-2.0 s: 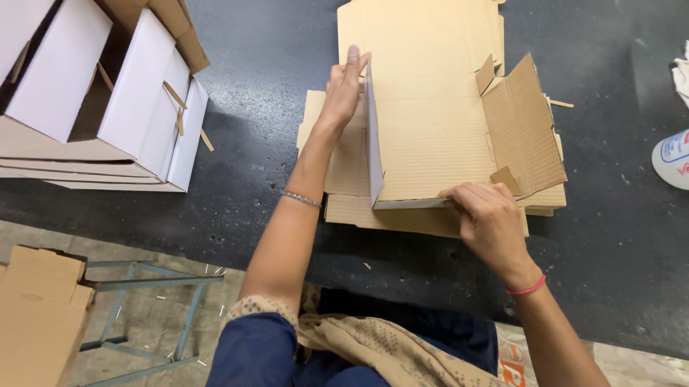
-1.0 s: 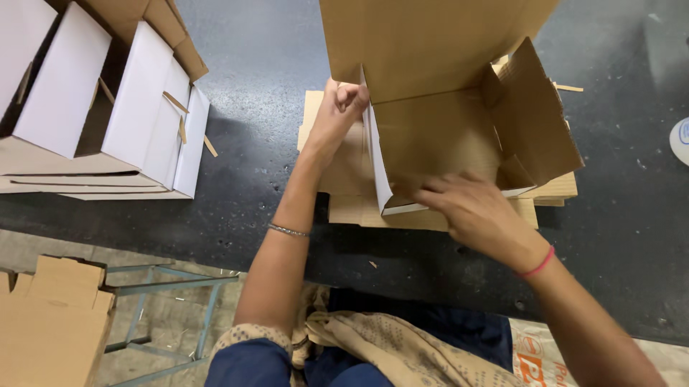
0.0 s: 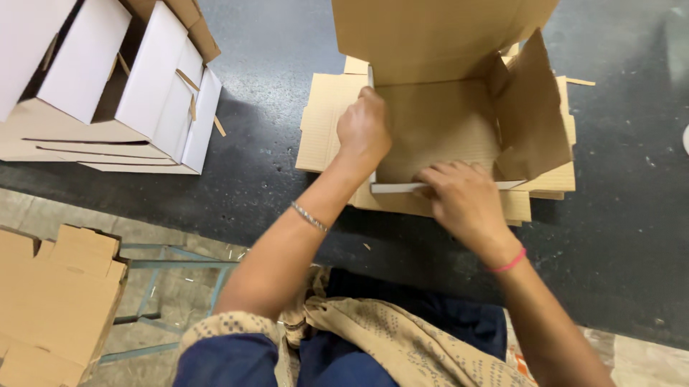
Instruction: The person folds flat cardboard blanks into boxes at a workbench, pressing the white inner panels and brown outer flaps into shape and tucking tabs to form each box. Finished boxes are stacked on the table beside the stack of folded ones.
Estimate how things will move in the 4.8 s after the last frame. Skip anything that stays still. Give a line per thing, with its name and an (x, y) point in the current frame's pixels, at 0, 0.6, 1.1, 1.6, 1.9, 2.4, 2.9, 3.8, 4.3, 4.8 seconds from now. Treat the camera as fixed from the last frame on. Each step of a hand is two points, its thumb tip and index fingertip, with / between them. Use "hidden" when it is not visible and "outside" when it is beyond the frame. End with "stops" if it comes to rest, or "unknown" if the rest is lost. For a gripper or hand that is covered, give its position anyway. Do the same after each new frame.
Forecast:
white and brown cardboard box: (436, 129) (438, 122) (444, 123) (445, 122) (445, 123) (442, 126) (448, 132) (213, 45) outside outside
left hand: (378, 128)/(361, 99) (376, 141)/(361, 83) (522, 174)/(519, 64) (529, 176)/(520, 83) (522, 165)/(517, 71) (454, 136)/(457, 92) (517, 99)/(518, 103) (248, 205)/(269, 179) outside (117, 147)/(71, 130)
right hand: (428, 193)/(421, 181) (412, 187)/(414, 171) (590, 124)/(602, 108) (568, 130)/(567, 122) (543, 112)/(539, 111) (483, 142)/(518, 120) (514, 141)/(534, 113) (493, 116)/(480, 124) (483, 132)/(466, 139) (500, 141)/(501, 132)

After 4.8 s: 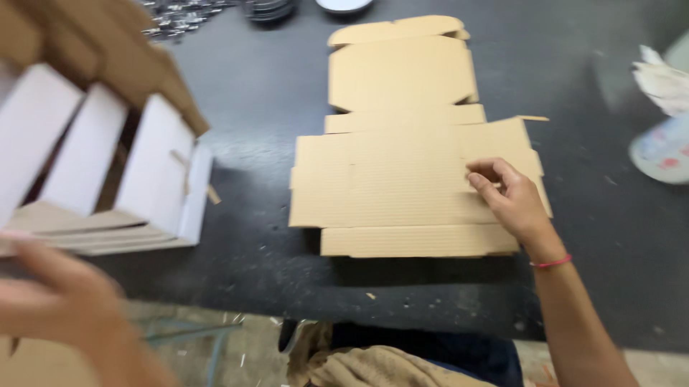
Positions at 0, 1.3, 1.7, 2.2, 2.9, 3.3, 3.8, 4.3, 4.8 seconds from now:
white and brown cardboard box: (404, 175) (404, 178) (415, 173) (412, 180) (421, 184) (419, 183) (423, 184) (411, 189) (412, 187)
left hand: (113, 232)/(68, 222) (324, 220)/(329, 211) (429, 226)/(382, 177) (433, 241)/(401, 186) (361, 142)/(349, 117) (387, 142)/(379, 126) (363, 110)/(362, 115) (322, 235)/(313, 230) (380, 270)/(383, 236)
right hand: (473, 178)/(472, 169) (514, 203)/(509, 190) (434, 222)/(463, 169) (425, 223)/(435, 184) (469, 132)/(467, 122) (438, 146)/(450, 123) (476, 91)/(460, 119) (562, 208)/(543, 207) (451, 278)/(453, 255)

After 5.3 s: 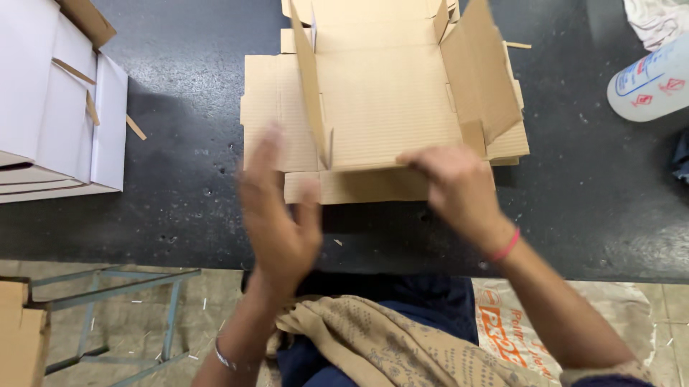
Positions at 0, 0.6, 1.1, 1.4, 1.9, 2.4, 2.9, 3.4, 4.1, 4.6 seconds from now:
white and brown cardboard box: (388, 108) (392, 81) (390, 91) (392, 96) (399, 100) (386, 98) (378, 92) (380, 92) (388, 92) (392, 92)
left hand: (298, 171)/(276, 130) outside (286, 4)/(315, 26) (306, 25)/(300, 23) (345, 61)/(307, 42) (319, 96)/(296, 76) (304, 106)/(277, 57) (309, 117)/(280, 62) (470, 127)/(449, 20) (474, 120)/(457, 37)
right hand: (421, 168)/(404, 158) (425, 149)/(412, 143) (429, 150)/(412, 144) (418, 167)/(380, 144) (398, 164)/(382, 154) (380, 162)/(379, 156) (370, 157)/(369, 151) (372, 159)/(365, 150) (509, 72)/(512, 57) (495, 81)/(496, 64)

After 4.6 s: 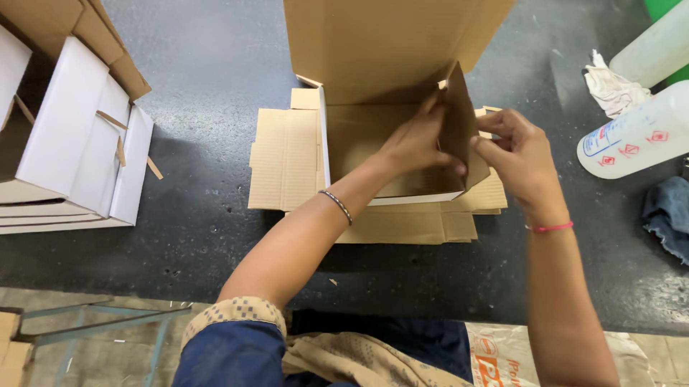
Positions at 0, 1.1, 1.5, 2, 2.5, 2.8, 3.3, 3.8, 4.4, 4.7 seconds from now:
white and brown cardboard box: (388, 145) (387, 144) (394, 155) (401, 141) (276, 143) outside outside outside stops
thin cardboard strip: (121, 152) (121, 152) (121, 152) (121, 152) (121, 152) (121, 152) (121, 152) (121, 152) (144, 132) (145, 128)
left hand: (461, 173)/(446, 102) (428, 128)/(452, 109) (448, 120)/(446, 124) (444, 204)/(440, 204) (304, 272)/(309, 250) outside outside outside (157, 152)/(154, 146) (150, 146)/(144, 144)
right hand: (478, 141)/(479, 127) (433, 156)/(454, 134) (447, 152)/(459, 132) (456, 162)/(470, 148) (432, 141)/(425, 143) (422, 151)/(415, 154) (427, 160)/(417, 160) (429, 160)/(421, 159) (424, 165)/(416, 161) (420, 166)/(411, 162)

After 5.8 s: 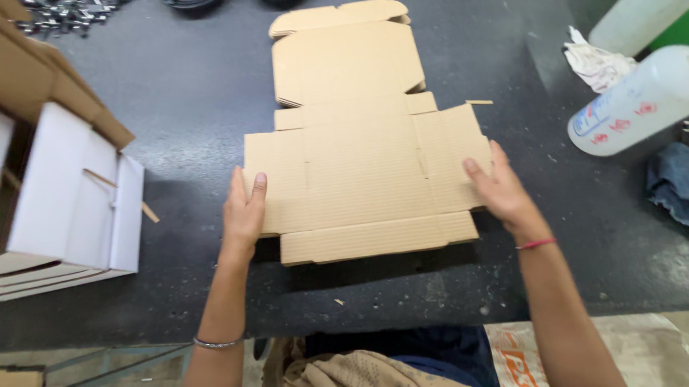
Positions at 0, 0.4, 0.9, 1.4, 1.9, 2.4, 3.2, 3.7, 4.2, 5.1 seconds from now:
white and brown cardboard box: (366, 172) (356, 199) (349, 201) (339, 178) (345, 156) (330, 178) (349, 182) (351, 189) (289, 152) (361, 183)
stack of flat cardboard blanks: (371, 193) (388, 218) (382, 235) (381, 205) (368, 186) (272, 183) stops
left hand: (263, 179)/(238, 170) (284, 228)/(245, 201) (279, 244)/(240, 215) (280, 207)/(240, 180) (272, 208)/(235, 193) (280, 226)/(285, 214) (252, 220)/(263, 205) (284, 227)/(283, 209) (386, 222)/(348, 176) (308, 120)/(303, 127)
right hand: (470, 161)/(484, 140) (489, 200)/(504, 166) (485, 217)/(508, 188) (476, 181)/(487, 149) (479, 175)/(495, 155) (459, 173)/(475, 136) (350, 329)/(327, 295) (478, 197)/(474, 168) (388, 218)/(410, 164) (433, 109)/(423, 108)

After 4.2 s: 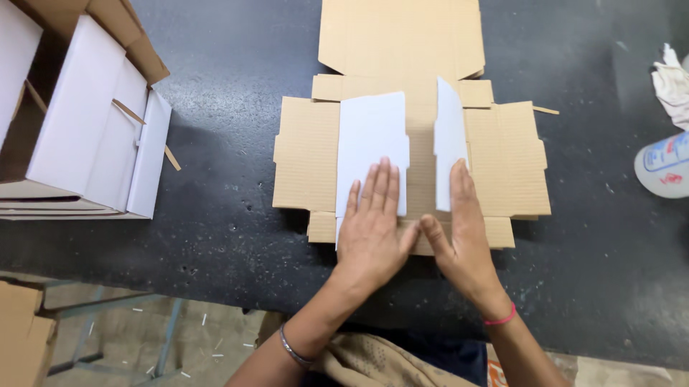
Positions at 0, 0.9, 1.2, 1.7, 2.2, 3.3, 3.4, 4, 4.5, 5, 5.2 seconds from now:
white and brown cardboard box: (409, 156) (424, 154) (412, 152) (412, 152) (411, 150) (417, 162) (423, 156) (419, 150) (422, 159) (428, 158) (430, 157)
left hand: (417, 219)/(389, 163) (354, 91)/(346, 97) (360, 106)/(355, 76) (380, 95)/(373, 90) (314, 67)/(325, 68) (341, 221)/(339, 188) (300, 166)/(306, 141) (333, 55)/(364, 68) (342, 86)/(336, 74) (375, 113)/(354, 101) (388, 128)/(346, 97)
right hand: (424, 217)/(458, 164) (492, 108)/(478, 103) (465, 121)/(476, 90) (449, 99)/(453, 92) (529, 82)/(498, 90) (457, 234)/(433, 215) (466, 219)/(443, 208) (464, 215)/(443, 205) (459, 228)/(414, 199) (435, 222)/(403, 206) (432, 220)/(412, 200)

